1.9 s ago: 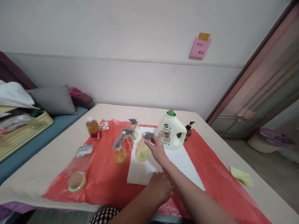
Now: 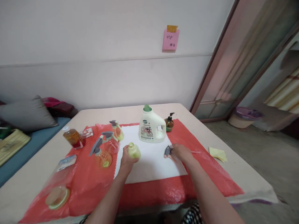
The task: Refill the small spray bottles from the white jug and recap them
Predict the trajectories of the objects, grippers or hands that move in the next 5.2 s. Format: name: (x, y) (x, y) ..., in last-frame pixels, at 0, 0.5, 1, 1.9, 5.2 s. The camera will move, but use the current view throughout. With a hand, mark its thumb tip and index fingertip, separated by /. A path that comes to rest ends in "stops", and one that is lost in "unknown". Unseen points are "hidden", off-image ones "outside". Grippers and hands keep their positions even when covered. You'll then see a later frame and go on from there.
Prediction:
white detergent jug with green spout: (150, 126) (150, 126) (155, 129) (170, 137) (175, 145)
left hand: (138, 158)/(130, 146) (137, 157)/(125, 143) (142, 147)/(129, 137) (159, 138)/(153, 133) (141, 143)/(150, 142)
right hand: (170, 149)/(171, 150) (157, 131)/(157, 126) unknown

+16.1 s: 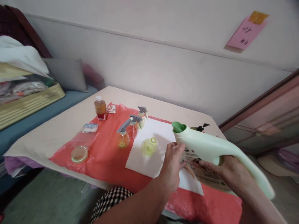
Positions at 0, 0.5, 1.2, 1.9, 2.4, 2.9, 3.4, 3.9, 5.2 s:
white detergent jug with green spout: (211, 153) (172, 119) stops
round yellow spray bottle: (149, 147) (149, 147) (150, 141) (153, 144) (167, 149) (175, 151) (177, 153) stops
grey spray head with pink trigger: (188, 167) hidden hidden (248, 146) (231, 147) (226, 147) (212, 145) (206, 144) (200, 138)
left hand: (182, 144)/(181, 143) (188, 161)/(184, 152) (164, 148)/(164, 150) (158, 152)/(155, 140) (171, 159)/(168, 141) (177, 161)/(176, 143) (179, 164)/(179, 145) (178, 163)/(179, 144) (179, 161)/(176, 139)
right hand: (199, 155)/(207, 148) (172, 120)/(173, 118) unknown

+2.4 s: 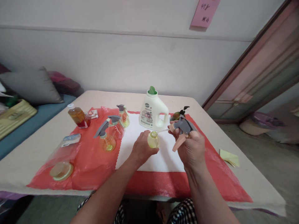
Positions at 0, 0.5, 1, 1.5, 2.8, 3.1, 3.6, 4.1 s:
round yellow spray bottle: (153, 141) (160, 140) (161, 142) (160, 142) (159, 140) (158, 141) (167, 143) (166, 139)
grey spray head with pink trigger: (184, 127) (181, 128) (173, 129) (169, 130) (164, 125) (166, 125) (189, 121) (194, 125)
left hand: (156, 149)/(151, 133) (161, 150)/(157, 133) (162, 153)/(160, 134) (161, 151)/(160, 133) (162, 150)/(157, 130) (166, 148)/(155, 126) (160, 134)/(164, 136) (172, 144)/(154, 130)
right hand: (176, 129)/(177, 125) (174, 131)/(175, 125) (167, 133)/(167, 127) (164, 134)/(164, 128) (158, 128)/(159, 125) (161, 127)/(159, 127) (179, 122)/(173, 125) (182, 122)/(176, 126)

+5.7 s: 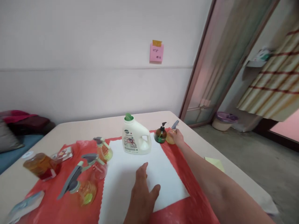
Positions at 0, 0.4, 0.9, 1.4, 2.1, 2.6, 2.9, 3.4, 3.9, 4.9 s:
white detergent jug with green spout: (135, 137) (135, 137) (135, 137) (135, 137) (135, 137) (135, 137) (135, 137) (135, 137) (133, 136) (174, 160)
ribbed yellow spray bottle: (85, 192) (85, 192) (79, 197) (124, 174) (146, 171) (133, 183) (125, 169) (124, 176) (118, 183) (118, 183)
grey spray head with green trigger: (71, 180) (71, 180) (59, 192) (126, 153) (153, 154) (181, 140) (150, 162) (143, 178) (137, 179) hidden
left hand: (154, 186)/(146, 164) (158, 187)/(157, 172) (151, 197)/(153, 190) (144, 189)/(128, 172) (147, 182)/(141, 161) (135, 190)/(130, 170) (128, 178)/(120, 161) (129, 181)/(116, 160) (135, 180)/(131, 165) (144, 166)/(145, 160)
right hand: (170, 129)/(172, 128) (151, 162)/(152, 156) (68, 207)/(67, 196) (131, 163)/(132, 153) (150, 157)/(151, 150) (180, 140)/(184, 136) (158, 159)/(155, 158) (152, 168)/(149, 161) (131, 141)/(138, 134) unknown

